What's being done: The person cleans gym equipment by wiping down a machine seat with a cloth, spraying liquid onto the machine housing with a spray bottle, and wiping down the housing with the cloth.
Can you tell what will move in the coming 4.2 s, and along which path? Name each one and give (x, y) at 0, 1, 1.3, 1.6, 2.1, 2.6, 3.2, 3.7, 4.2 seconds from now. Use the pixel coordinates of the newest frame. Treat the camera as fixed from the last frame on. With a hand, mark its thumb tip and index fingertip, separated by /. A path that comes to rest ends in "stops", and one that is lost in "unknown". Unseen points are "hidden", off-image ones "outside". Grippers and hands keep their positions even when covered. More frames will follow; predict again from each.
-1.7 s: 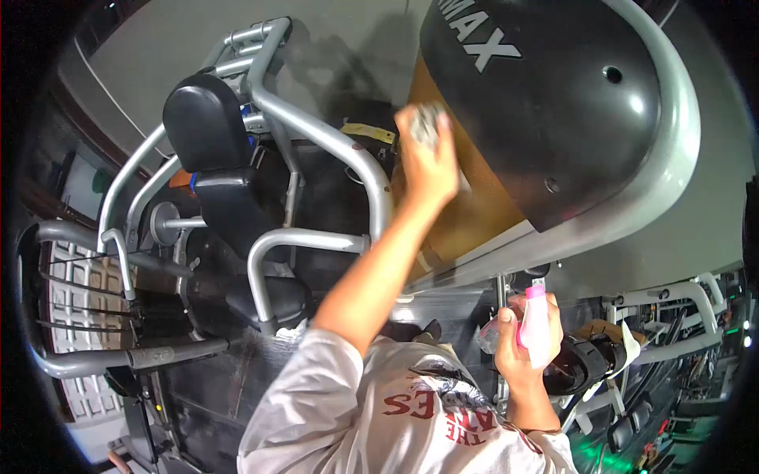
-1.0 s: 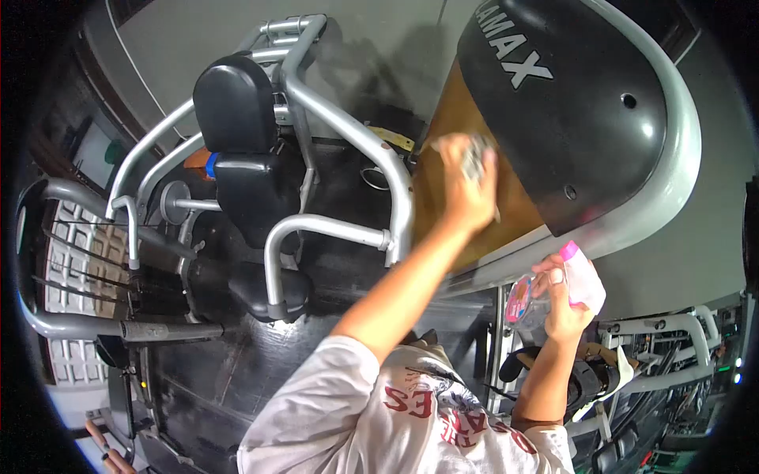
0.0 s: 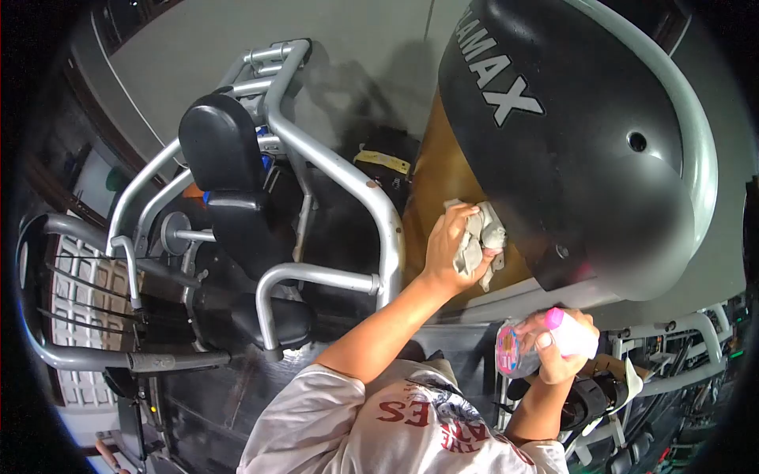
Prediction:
gray cleaning cloth: (482, 239) (423, 95) (425, 128) (441, 169) (489, 262) (466, 213) (425, 91) (429, 110) (495, 255)
left hand: (499, 250)/(476, 211) (427, 96)/(432, 96) (423, 130)/(429, 123) (433, 172)/(431, 160) (484, 264)/(474, 249) (469, 204)/(454, 202) (430, 85)/(425, 86) (433, 97)/(438, 105) (503, 247)/(482, 245)
right hand: (538, 334)/(534, 320) (544, 344)/(561, 320) (554, 333)/(556, 308) (551, 328)/(546, 304) (537, 327)/(535, 303) (532, 336)/(533, 319) (532, 333)/(534, 323) (534, 339)/(535, 316) (539, 346)/(533, 316)

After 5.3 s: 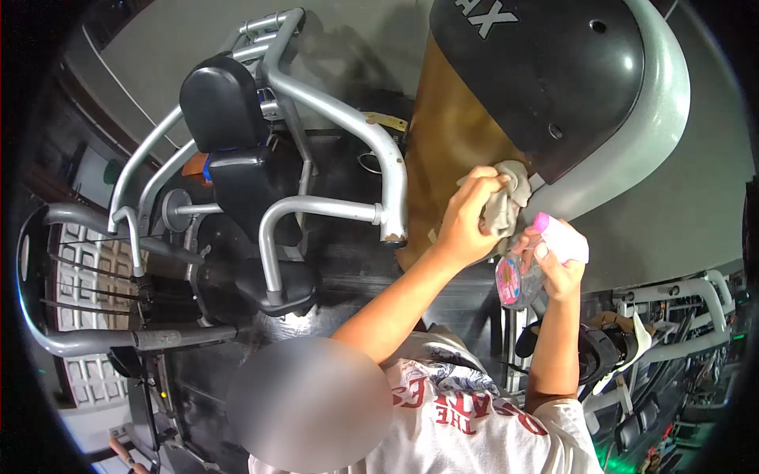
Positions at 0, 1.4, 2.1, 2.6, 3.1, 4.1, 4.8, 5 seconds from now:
gray cleaning cloth: (505, 199) (507, 205) (477, 314) (547, 342) (573, 355) (629, 203) (572, 139) (579, 125)
clear spray bottle with pink nozzle: (536, 261) (536, 272) (572, 295) (590, 288) (577, 301) (604, 193) (594, 142) (595, 131)
left hand: (503, 211)/(498, 190) (513, 215)/(500, 197) (483, 324)/(481, 297) (548, 358)/(558, 335) (573, 349)/(580, 332) (608, 213)/(612, 201) (604, 158)/(608, 153) (606, 146)/(606, 143)
right hand: (536, 249)/(529, 235) (536, 260)/(525, 244) (566, 287)/(558, 275) (577, 295)/(581, 273) (580, 333)/(582, 281) (636, 208)/(628, 194) (578, 135)/(561, 128) (585, 125)/(569, 116)

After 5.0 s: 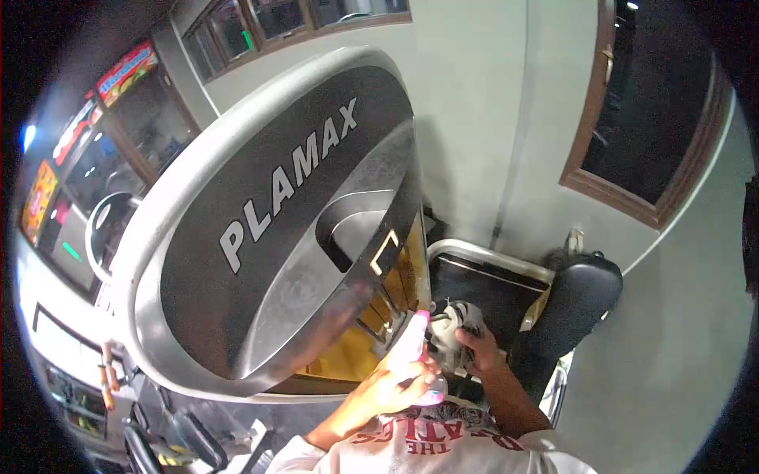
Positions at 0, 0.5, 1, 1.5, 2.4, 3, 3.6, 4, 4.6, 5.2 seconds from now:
gray cleaning cloth: (454, 329) (459, 320) (425, 338) (413, 348) (400, 354) (243, 417) (171, 391) (178, 387) (175, 383) (180, 391)
clear spray bottle with pink nozzle: (417, 355) (446, 347) (407, 377) (367, 401) (250, 455) outside (250, 446) (248, 424) (252, 423) (254, 422)
left hand: (430, 381)/(431, 377) (460, 369)/(445, 365) (424, 379)/(396, 352) (395, 402)/(364, 371) (269, 441)/(238, 434) outside/(222, 470) (262, 436)/(237, 423) (256, 412)/(235, 399) (261, 411)/(237, 398) (266, 412)/(242, 401)
right hand: (455, 334)/(449, 313) (454, 320)/(438, 326) (422, 341)/(407, 333) (414, 348)/(400, 334) (402, 352)/(388, 330) (250, 412)/(230, 405) (182, 389)/(162, 380) (192, 391)/(163, 383) (185, 380)/(169, 372) (192, 393)/(178, 385)

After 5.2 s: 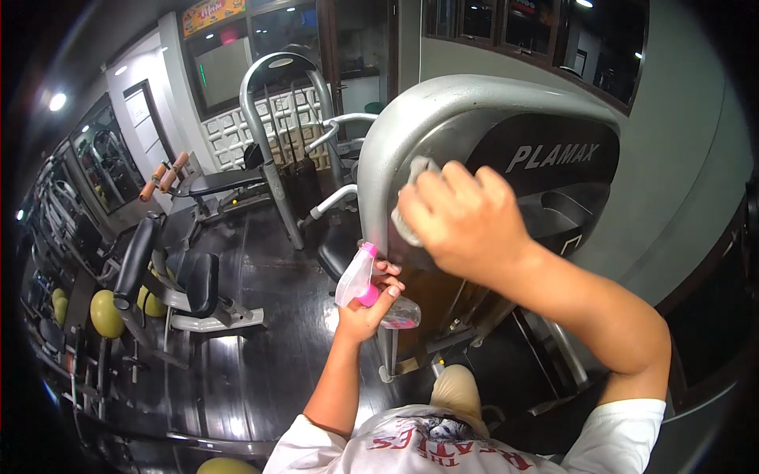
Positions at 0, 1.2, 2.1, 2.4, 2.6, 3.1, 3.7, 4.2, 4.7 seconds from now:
gray cleaning cloth: (415, 199) (430, 156) (415, 192) (437, 167) (453, 179) (439, 168) (404, 250) (405, 261) (394, 239)
right hand: (426, 210)/(425, 193) (437, 170)/(438, 163) (426, 198)/(425, 187) (440, 187)/(438, 162) (452, 205)/(446, 151) (451, 192)/(443, 172) (423, 248)/(415, 231) (411, 259)/(418, 256) (404, 237)/(408, 222)

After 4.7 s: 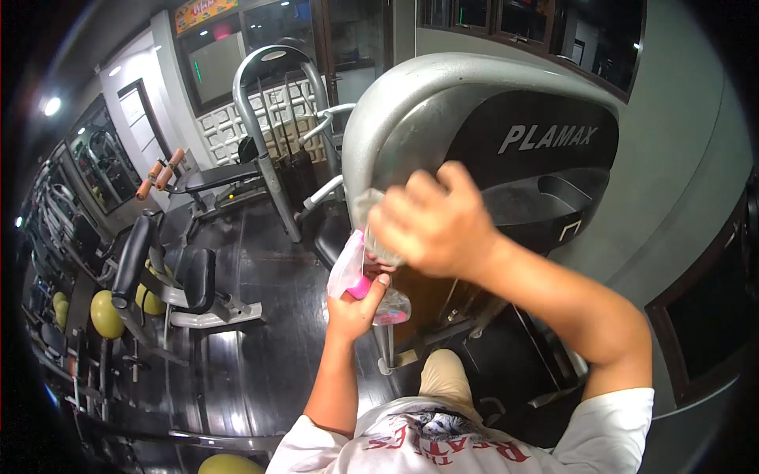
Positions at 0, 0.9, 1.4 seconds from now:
gray cleaning cloth: (377, 223) (390, 237) (426, 240)
right hand: (389, 221)/(392, 204) (391, 236)/(401, 229) (392, 251)/(399, 241)

